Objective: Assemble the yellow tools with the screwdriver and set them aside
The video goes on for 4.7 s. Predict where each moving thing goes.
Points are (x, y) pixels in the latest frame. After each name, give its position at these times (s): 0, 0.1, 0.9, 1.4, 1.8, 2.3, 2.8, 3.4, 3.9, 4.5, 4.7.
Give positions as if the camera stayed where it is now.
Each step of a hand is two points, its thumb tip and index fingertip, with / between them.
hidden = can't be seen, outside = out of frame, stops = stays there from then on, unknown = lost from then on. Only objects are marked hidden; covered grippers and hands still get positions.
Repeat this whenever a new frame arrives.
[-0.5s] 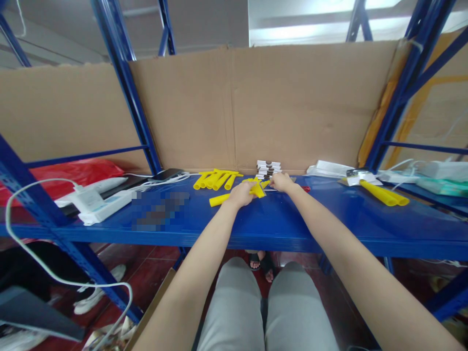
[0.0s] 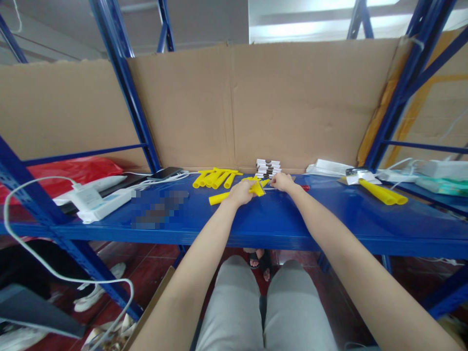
yellow T-shaped scraper handle: (228, 196) (228, 196) (228, 195) (230, 194) (230, 194) (229, 194) (229, 194) (228, 195) (230, 195) (247, 188) (249, 187)
right hand: (272, 184)/(271, 185) (272, 184)/(271, 185) (261, 180)/(257, 183) (267, 185)/(257, 190) (267, 185)/(256, 191) (266, 186)/(257, 192) (267, 184)/(258, 187) (265, 187)/(252, 189) (262, 189)/(257, 190) (271, 182)/(264, 183) (273, 181)/(265, 183)

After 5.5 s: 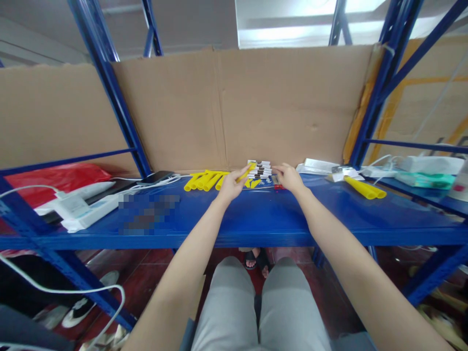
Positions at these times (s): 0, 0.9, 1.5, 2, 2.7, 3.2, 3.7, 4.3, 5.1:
yellow T-shaped scraper handle: (240, 177) (238, 195) stops
left hand: (249, 177)/(250, 164) (248, 184)/(244, 175) (245, 182)/(243, 173) (246, 183)/(244, 172) (245, 183)/(243, 173) (246, 184)/(243, 175) (245, 185)/(242, 175) (247, 185)/(246, 175) (246, 186)/(248, 176)
right hand: (276, 170)/(269, 168) (274, 181)/(268, 182) (271, 182)/(268, 184) (271, 182)/(269, 182) (271, 178)/(268, 178) (263, 177)/(261, 178) unknown

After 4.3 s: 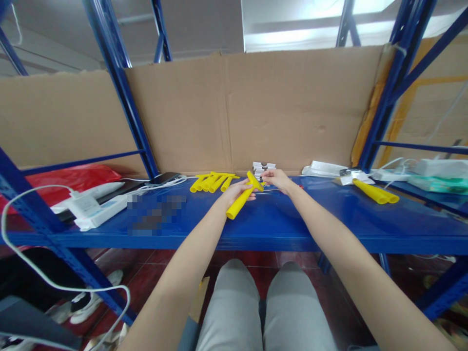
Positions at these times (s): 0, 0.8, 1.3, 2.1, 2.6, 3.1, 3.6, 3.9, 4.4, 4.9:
red-handled screwdriver: (287, 189) (287, 189) (287, 189) (287, 189) (287, 189) (287, 189) (278, 191) (280, 191) (283, 189) (300, 181)
left hand: (252, 187)/(251, 177) (252, 188)/(254, 178) (252, 187)/(255, 177) (256, 191)/(257, 181) (255, 193)/(256, 182) (254, 192)/(252, 181) (247, 185)/(241, 176) stops
right hand: (261, 180)/(260, 177) (251, 178)/(252, 176) (252, 176)/(251, 175) (251, 182)/(256, 184) (250, 182)/(255, 185) (254, 188)/(256, 185) (274, 195)/(277, 192) (279, 194)/(281, 194) (283, 191)/(283, 192) (299, 182)/(298, 180)

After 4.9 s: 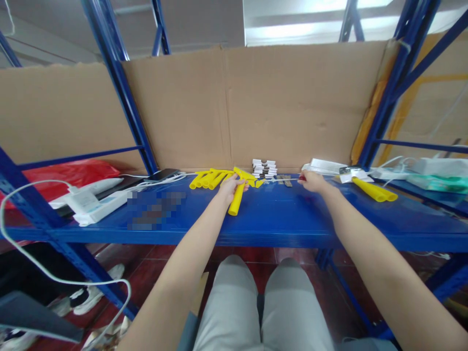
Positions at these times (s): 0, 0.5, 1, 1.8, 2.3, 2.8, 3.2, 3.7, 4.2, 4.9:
red-handled screwdriver: (299, 178) (292, 171) (290, 172) (290, 173) (289, 174) (289, 177) stops
right hand: (298, 179)/(298, 177) (289, 173)/(290, 172) (289, 174)/(289, 173) (288, 175)/(288, 174) (287, 175)/(288, 175) (287, 179)/(288, 180) (283, 181)/(289, 185) stops

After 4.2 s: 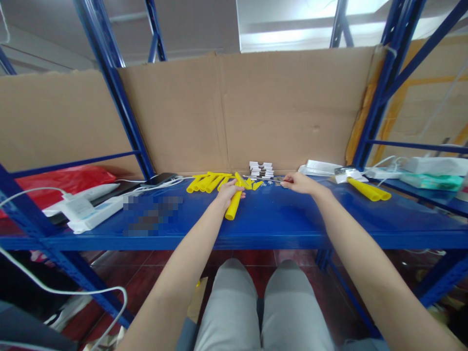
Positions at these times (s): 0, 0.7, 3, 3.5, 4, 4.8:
yellow T-shaped scraper handle: (235, 199) (235, 199) hidden hidden hidden (228, 184)
right hand: (280, 183)/(284, 187) (280, 184)/(283, 187) (280, 178)/(278, 176) (280, 177)/(280, 177) stops

